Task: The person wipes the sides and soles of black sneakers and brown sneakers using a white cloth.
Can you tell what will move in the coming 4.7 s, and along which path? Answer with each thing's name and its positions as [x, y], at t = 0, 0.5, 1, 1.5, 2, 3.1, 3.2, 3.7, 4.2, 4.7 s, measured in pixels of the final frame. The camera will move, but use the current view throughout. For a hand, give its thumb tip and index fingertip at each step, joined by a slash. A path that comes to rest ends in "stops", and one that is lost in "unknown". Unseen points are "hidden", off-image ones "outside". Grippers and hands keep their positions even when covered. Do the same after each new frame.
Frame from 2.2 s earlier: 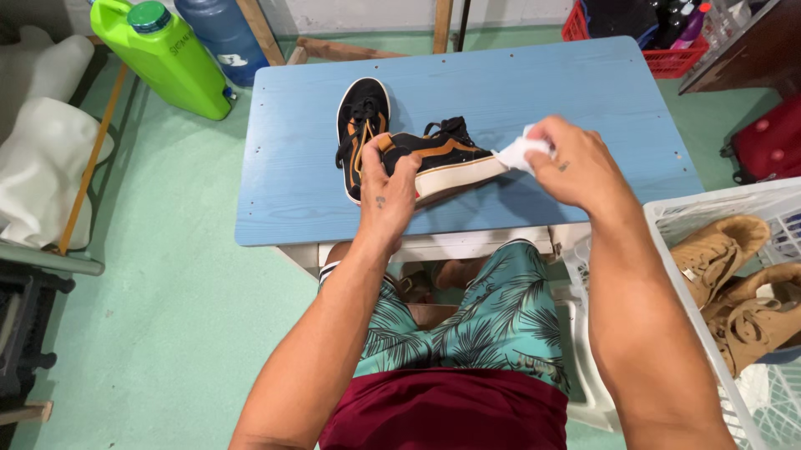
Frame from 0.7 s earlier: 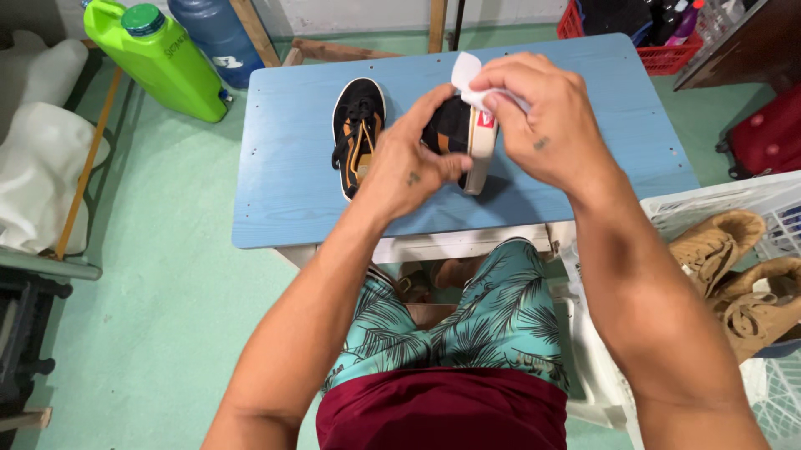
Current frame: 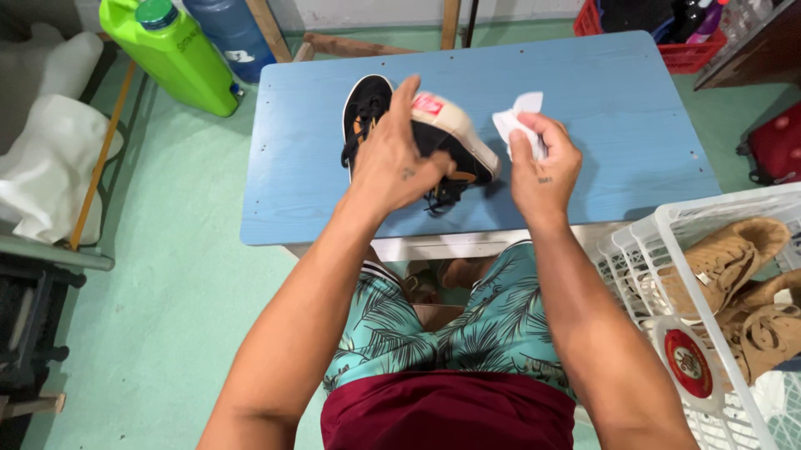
black sneaker with orange stripe: [448, 150] [433, 190] [434, 194] [431, 194] [436, 198] [446, 184] [444, 187] [437, 180] [428, 166] [423, 172]
white cloth: [519, 125] [478, 144] [440, 189] [435, 185] [480, 138] [487, 131] [477, 136] [460, 151] [437, 178] [436, 181]
left hand: [445, 152]/[406, 72] [437, 197]/[383, 168] [434, 239]/[384, 199] [425, 226]/[381, 200] [415, 218]/[379, 199] [434, 194]/[407, 175] [437, 192]/[406, 174] [420, 177]/[411, 188] [400, 169]/[403, 185] [396, 178]/[400, 192]
right hand: [514, 125]/[520, 110] [473, 158]/[474, 145] [453, 208]/[445, 195] [445, 205]/[438, 195] [483, 159]/[481, 149] [490, 146]/[483, 124] [481, 156]/[472, 137] [464, 168]/[457, 147] [441, 186]/[434, 166] [440, 192]/[434, 175]

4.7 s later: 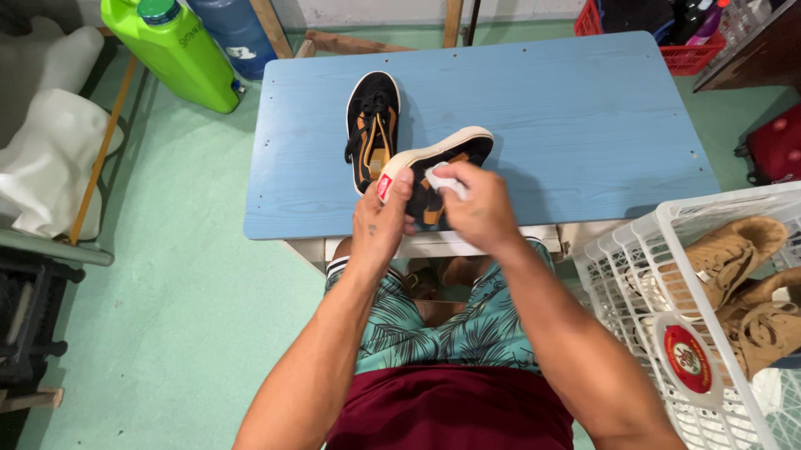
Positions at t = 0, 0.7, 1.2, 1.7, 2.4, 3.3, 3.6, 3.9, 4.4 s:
black sneaker with orange stripe: [433, 170] [440, 176] [437, 168] [435, 170] [435, 168] [447, 179] stops
white cloth: [444, 180] [478, 141] [474, 129] [498, 114] [457, 117] [497, 146] [513, 136] [509, 150] [507, 164]
left hand: [407, 175]/[409, 190] [413, 173]/[412, 190] [377, 170]/[407, 190] [374, 199]/[399, 213] [418, 217]/[388, 186] [411, 213]/[389, 178] [411, 213]/[390, 179] [415, 208]/[392, 184] [417, 196]/[393, 192]
right hand: [448, 191]/[442, 174] [477, 154]/[473, 137] [484, 140]/[476, 123] [501, 115]/[497, 96] [473, 111]/[464, 96] [508, 151]/[500, 134] [509, 160]/[502, 145] [519, 161]/[511, 143] [511, 175]/[502, 166]

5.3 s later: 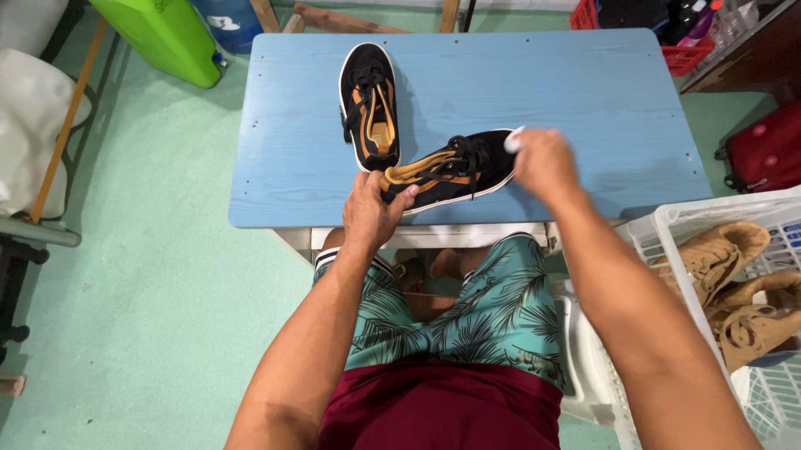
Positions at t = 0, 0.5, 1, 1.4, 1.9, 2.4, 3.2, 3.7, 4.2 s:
white cloth: [513, 140] [511, 150] [506, 167] [498, 174] [475, 183] [464, 184] [464, 193] [443, 195] [454, 195]
left hand: [419, 192]/[391, 183] [419, 191]/[392, 183] [419, 191]/[393, 184] [419, 192]/[391, 182] [414, 187]/[392, 188] [415, 187]/[399, 184] [411, 185]/[401, 192] [418, 192]/[399, 163] [432, 173]/[437, 179]
right hand: [523, 151]/[511, 140] [522, 160]/[508, 153] [519, 170]/[503, 163] [508, 179]/[499, 167] [480, 184]/[470, 172] [468, 190]/[461, 180] [470, 189]/[464, 178] [450, 183]/[440, 174] [471, 185]/[467, 168]

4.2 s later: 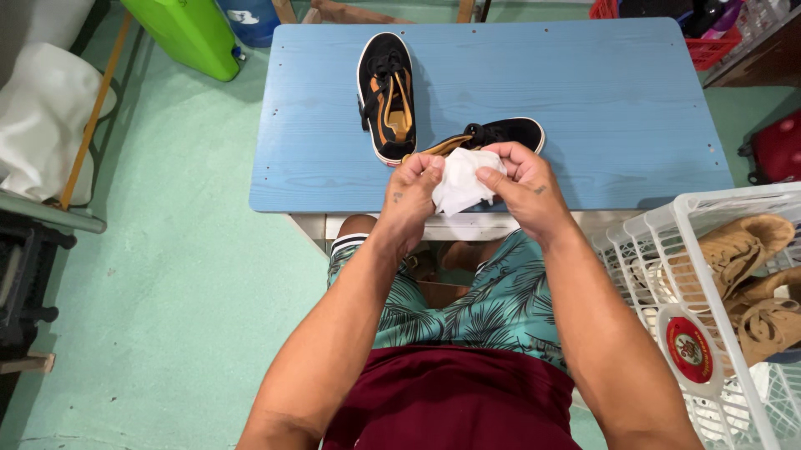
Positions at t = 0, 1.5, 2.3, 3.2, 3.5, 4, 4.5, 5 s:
black sneaker with orange stripe: [476, 141] [476, 141] [476, 141] [500, 140] [486, 163] [475, 157] [464, 159] [465, 150]
white cloth: [464, 180] [480, 177] [543, 153] [465, 177] [545, 146] [508, 144] [494, 152] [409, 183]
left hand: [442, 158]/[447, 164] [471, 180]/[469, 178] [413, 164]/[393, 140] [457, 144]/[429, 169] [451, 140]/[433, 159] [436, 124]/[425, 143] [425, 124]/[417, 150] [385, 141]/[395, 166]
right hand: [481, 170]/[478, 154] [495, 182]/[490, 165] [557, 158]/[560, 136] [483, 195]/[477, 175] [555, 160]/[546, 146] [519, 169]/[514, 146] [512, 167]/[509, 143] [436, 204]/[432, 177]

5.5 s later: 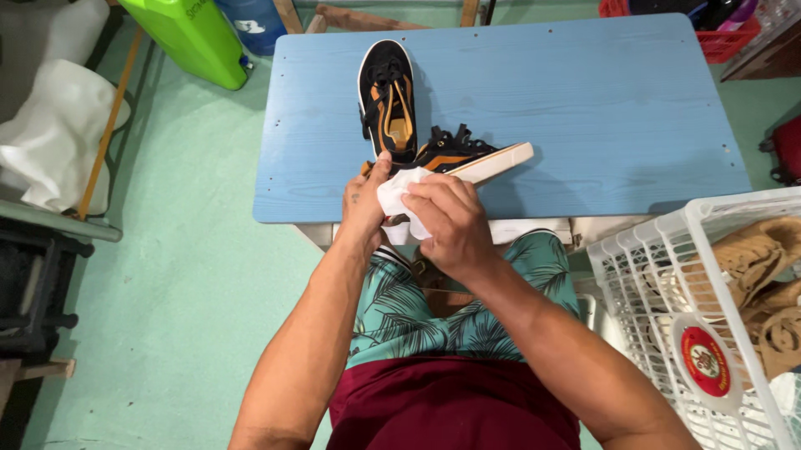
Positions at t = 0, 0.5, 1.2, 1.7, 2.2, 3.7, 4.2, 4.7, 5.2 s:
black sneaker with orange stripe: [453, 162] [452, 163] [434, 177] [432, 178] [432, 176] [487, 123] [467, 136] [484, 122] [462, 140]
white cloth: [405, 199] [423, 185] [498, 144] [497, 147] [512, 142] [522, 63] [459, 109] [507, 61] [495, 144]
left hand: [383, 154]/[394, 174] [377, 160]/[394, 172] [462, 182]/[444, 149] [481, 175]/[469, 154] [481, 174]/[468, 151] [500, 145]/[478, 120] [495, 144]/[483, 122] [490, 136]/[470, 73] [458, 141]/[450, 70]
right hand: [429, 214]/[422, 194] [451, 211]/[438, 192] [512, 161]/[505, 143] [515, 169]/[505, 151] [523, 153]/[516, 141] [540, 90]/[533, 55] [495, 134]/[483, 107] [526, 108]/[504, 62] [491, 141]/[480, 122]

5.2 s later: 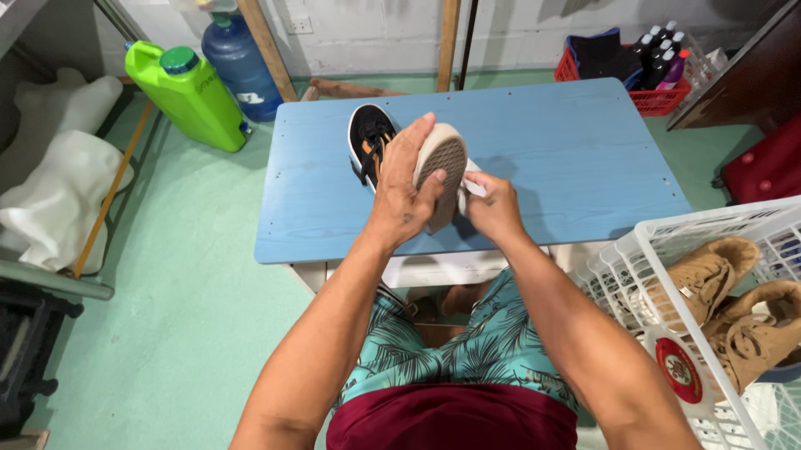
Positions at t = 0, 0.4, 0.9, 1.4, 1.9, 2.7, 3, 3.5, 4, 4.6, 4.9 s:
black sneaker with orange stripe: [441, 172] [427, 167] [429, 160] [446, 169] [435, 174] [428, 177] [429, 178] [440, 183] [436, 181] stops
white cloth: [472, 183] [454, 137] [454, 169] [476, 154] [460, 171] [440, 147] [470, 200] [453, 140] [450, 131] [454, 157] [457, 167]
left hand: [439, 178]/[428, 121] [429, 167]/[412, 117] [431, 158]/[420, 108] [451, 155]/[446, 110] [422, 130]/[426, 111] [420, 125]/[435, 113] [406, 121]/[421, 113] [426, 123]/[439, 114] [417, 128]/[434, 117] [411, 124]/[423, 114] [413, 125]/[425, 115]
right hand: [468, 180]/[457, 164] [461, 160]/[453, 143] [464, 173]/[454, 157] [483, 142]/[479, 138] [466, 172]/[463, 152] [452, 170]/[448, 148] [482, 204]/[475, 192] [452, 161]/[451, 134] [453, 138]/[458, 124] [464, 161]/[458, 150] [458, 170]/[458, 161]

